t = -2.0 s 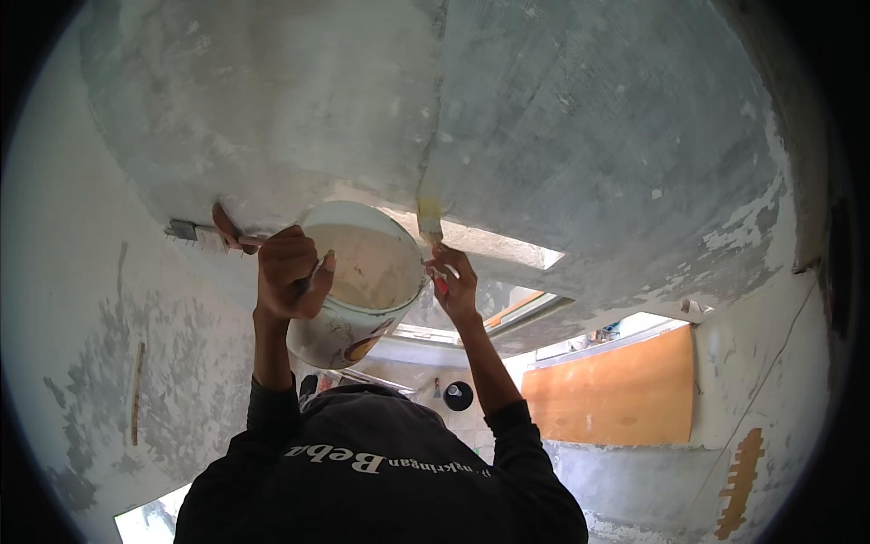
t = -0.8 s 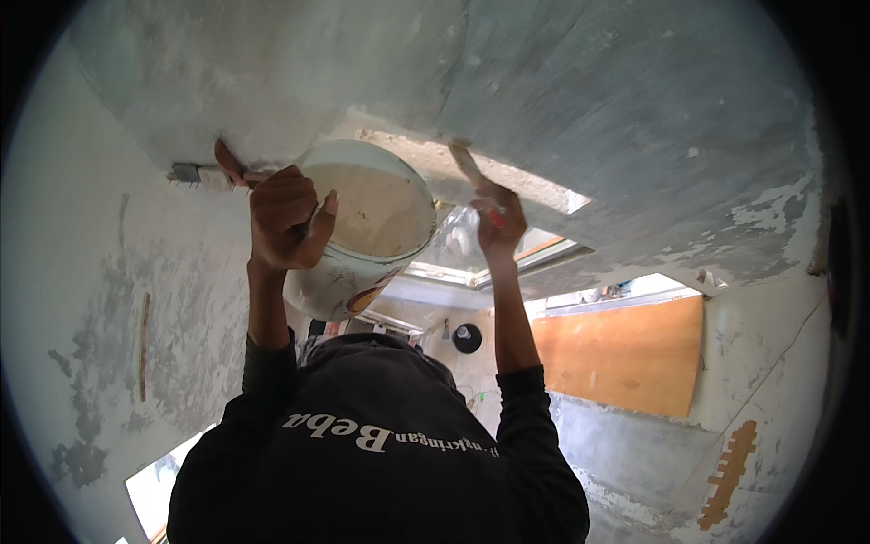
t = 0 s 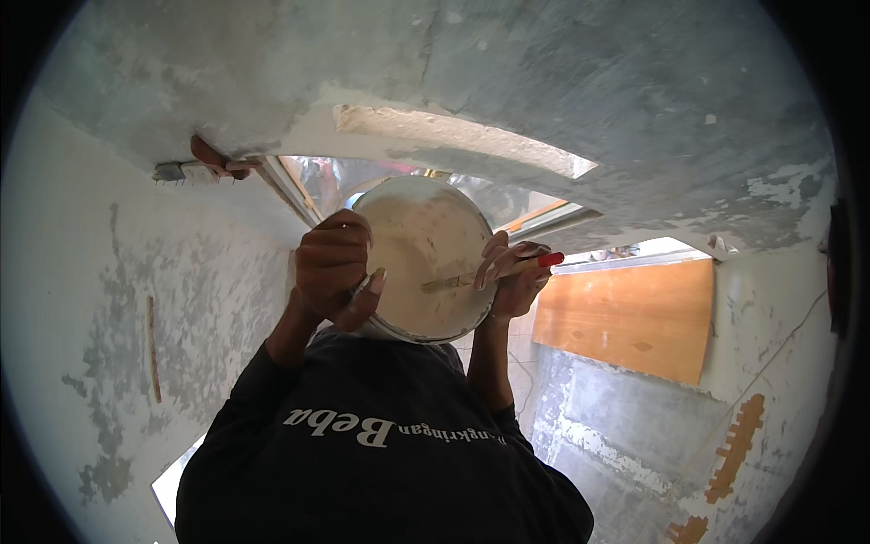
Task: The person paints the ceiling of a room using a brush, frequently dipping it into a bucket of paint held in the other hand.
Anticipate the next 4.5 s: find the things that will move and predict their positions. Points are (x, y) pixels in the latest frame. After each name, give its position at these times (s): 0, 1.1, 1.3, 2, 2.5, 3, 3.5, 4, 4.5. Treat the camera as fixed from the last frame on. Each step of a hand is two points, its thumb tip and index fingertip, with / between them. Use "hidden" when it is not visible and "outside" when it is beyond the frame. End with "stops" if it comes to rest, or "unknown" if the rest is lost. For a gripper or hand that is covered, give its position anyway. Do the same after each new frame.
white paint bucket: (421, 258) (365, 251) (370, 250) (378, 231) (374, 227) (375, 224) (371, 216) (338, 208) (335, 205)
paintbrush with red-tipped handle: (487, 275) (385, 266) (369, 274) (369, 255) (363, 248) (356, 243) (369, 229) (384, 220) (405, 236)
left hand: (377, 276)/(350, 281) (309, 229)/(328, 190) (310, 236)/(328, 200) (318, 230)/(332, 188) (317, 228)/(327, 191) (312, 229)/(322, 188) (310, 223)/(319, 182) (283, 222)/(278, 168) (261, 193)/(225, 156)
right hand: (549, 278)/(516, 251) (390, 282)/(388, 263) (365, 285)/(367, 265) (363, 258)/(370, 251) (361, 251)/(365, 246) (353, 235)/(358, 235) (372, 213)/(369, 220) (383, 216)/(388, 204) (421, 222)/(413, 218)

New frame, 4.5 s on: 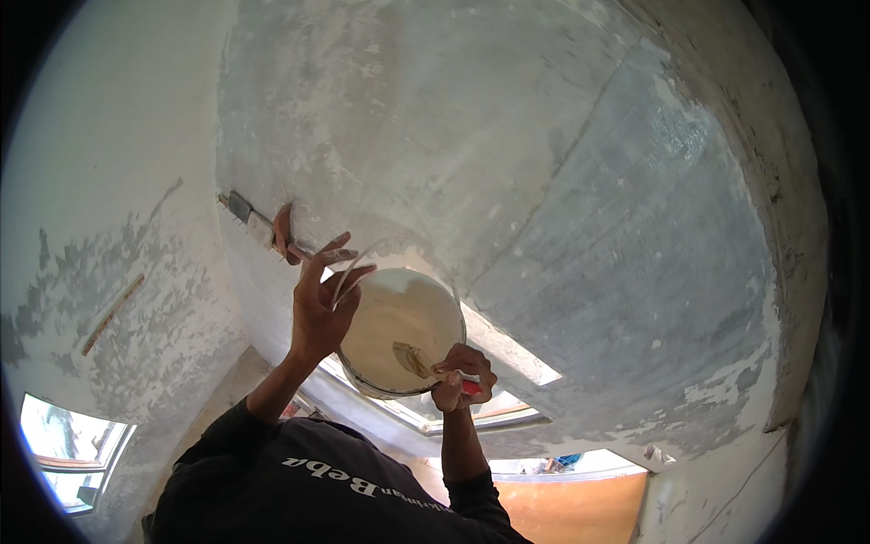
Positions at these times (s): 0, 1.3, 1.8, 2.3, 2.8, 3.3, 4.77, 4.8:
white paint bucket: (400, 332) (403, 287) (410, 272) (417, 256) (414, 257) hidden (403, 269) (403, 269)
paintbrush with red-tipped handle: (435, 373) (484, 262) (679, 119) (631, 87) (581, 164) (656, 64) (666, 64) (675, 58)
left hand: (355, 292)/(354, 252) (368, 175)/(352, 215) unknown
right hand: (454, 367)/(443, 365) (530, 268)/(522, 270) (686, 130)/(690, 116) (628, 117)/(631, 103) (573, 177)/(579, 162) (676, 53)/(671, 51) (684, 61)/(680, 50) (691, 55)/(687, 43)

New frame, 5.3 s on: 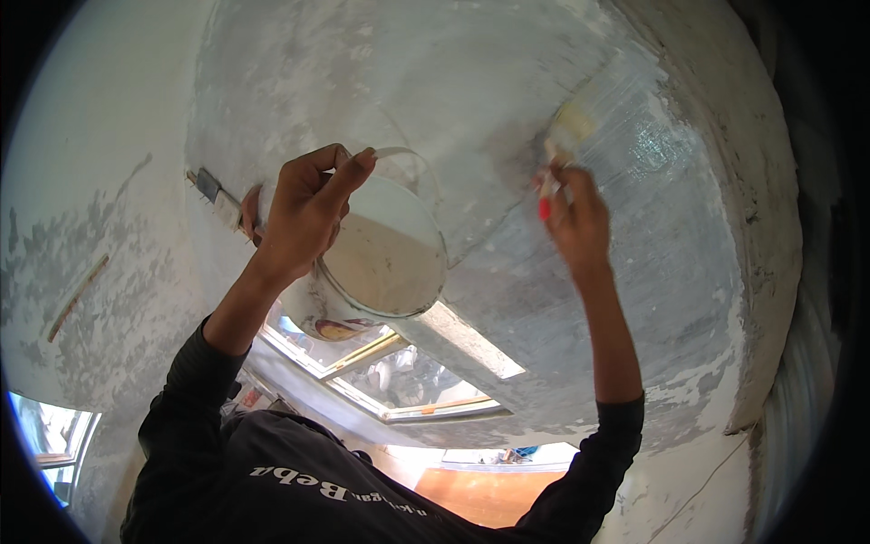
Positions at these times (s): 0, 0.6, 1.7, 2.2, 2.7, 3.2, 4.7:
white paint bucket: (370, 257) (373, 260) (359, 269) (373, 283) (364, 283) (366, 289) (363, 305)
paintbrush with red-tipped handle: (557, 158) (552, 166) (468, 269) (628, 160) (466, 256) (494, 245) (537, 234)
left hand: (368, 155)/(341, 190) (380, 158)/(347, 193) (355, 178)/(322, 209) (363, 180)/(334, 214) (357, 187)/(334, 216) (370, 198)/(340, 227) (352, 224)/(331, 256)
right hand: (550, 184)/(552, 172) (567, 163)/(562, 157) (464, 282)/(465, 276) (625, 159)/(624, 152) (452, 280)/(460, 267) (507, 249)/(502, 242) (538, 242)/(541, 235)

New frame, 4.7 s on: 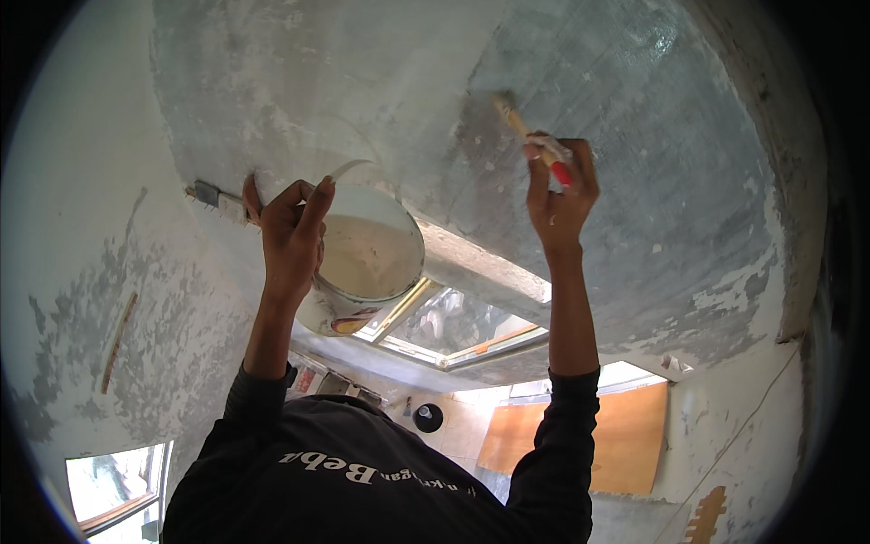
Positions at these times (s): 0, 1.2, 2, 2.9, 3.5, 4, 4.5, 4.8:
white paint bucket: (362, 258) (356, 267) (346, 268) (344, 269) (347, 274) (355, 278) stops
paintbrush with red-tipped handle: (530, 140) (500, 89) (416, 237) (466, 181) (433, 260) (461, 219) (450, 239) (432, 257)
left hand: (328, 182)/(317, 219) (308, 192)/(305, 217) (297, 194)/(288, 235) (303, 195)/(294, 234) (307, 204)/(300, 236) (319, 205)/(309, 240) stops
right hand: (535, 150)/(534, 140) (497, 96)/(499, 99) (409, 254)/(413, 244) (463, 210)/(466, 203) (427, 278)/(432, 268) (457, 232)/(460, 222) (438, 265)/(444, 252) (427, 280)/(425, 267)

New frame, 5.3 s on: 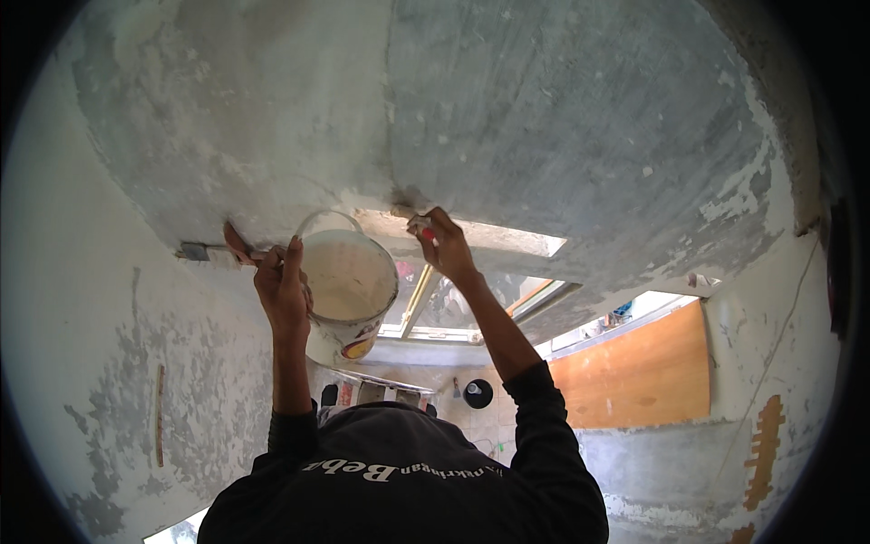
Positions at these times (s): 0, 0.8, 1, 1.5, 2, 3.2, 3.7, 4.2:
paintbrush with red-tipped handle: (416, 223) (408, 199) (398, 240) (404, 193) (422, 103) (451, 201) (452, 237) (450, 263)
right hand: (418, 232)/(415, 223) (407, 224)/(404, 214) (402, 268)/(396, 255) (408, 200)/(401, 193) (418, 130)/(417, 119) (451, 213)/(453, 203) (449, 262)/(448, 251) (449, 278)/(449, 270)

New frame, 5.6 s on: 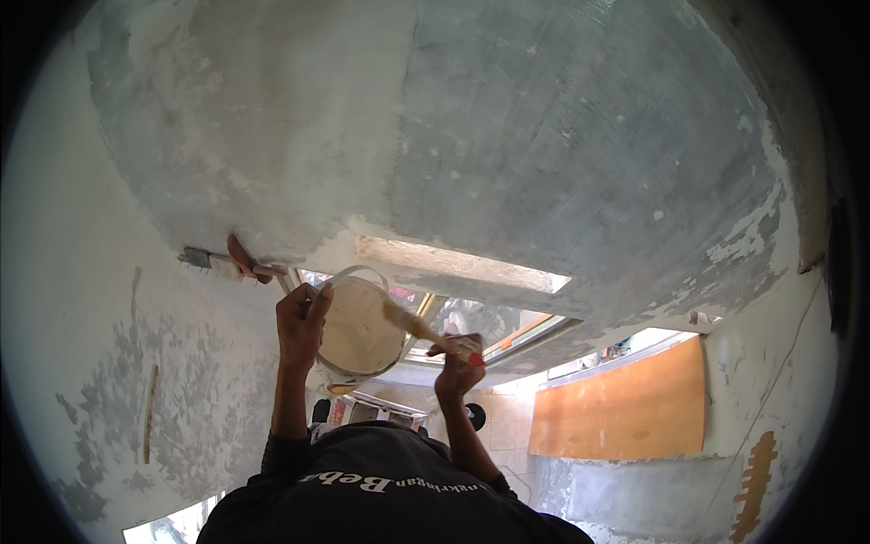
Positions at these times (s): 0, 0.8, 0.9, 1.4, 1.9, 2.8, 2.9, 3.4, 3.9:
white paint bucket: (360, 328) (304, 311) (294, 313) (250, 314) (220, 298) (248, 302) (251, 302) (270, 306) (295, 325)
paintbrush with red-tipped handle: (432, 336) (330, 345) (318, 347) (282, 345) (256, 317) (281, 315) (283, 311) (305, 319) (329, 340)
left hand: (328, 285)/(321, 313) (283, 288)/(280, 313) (274, 290)/(271, 313) (233, 295)/(233, 312) (212, 287)/(213, 300) (237, 289)/(234, 306) (240, 290)/(236, 306) (261, 293)/(252, 311) (285, 317)/(272, 332)
right hand: (446, 341)/(439, 346) (325, 348)/(328, 343) (315, 350)/(318, 343) (279, 351)/(282, 342) (254, 327)/(259, 318) (277, 323)/(283, 311) (281, 319)/(287, 307) (320, 314)/(322, 308) (342, 337)/(349, 335)

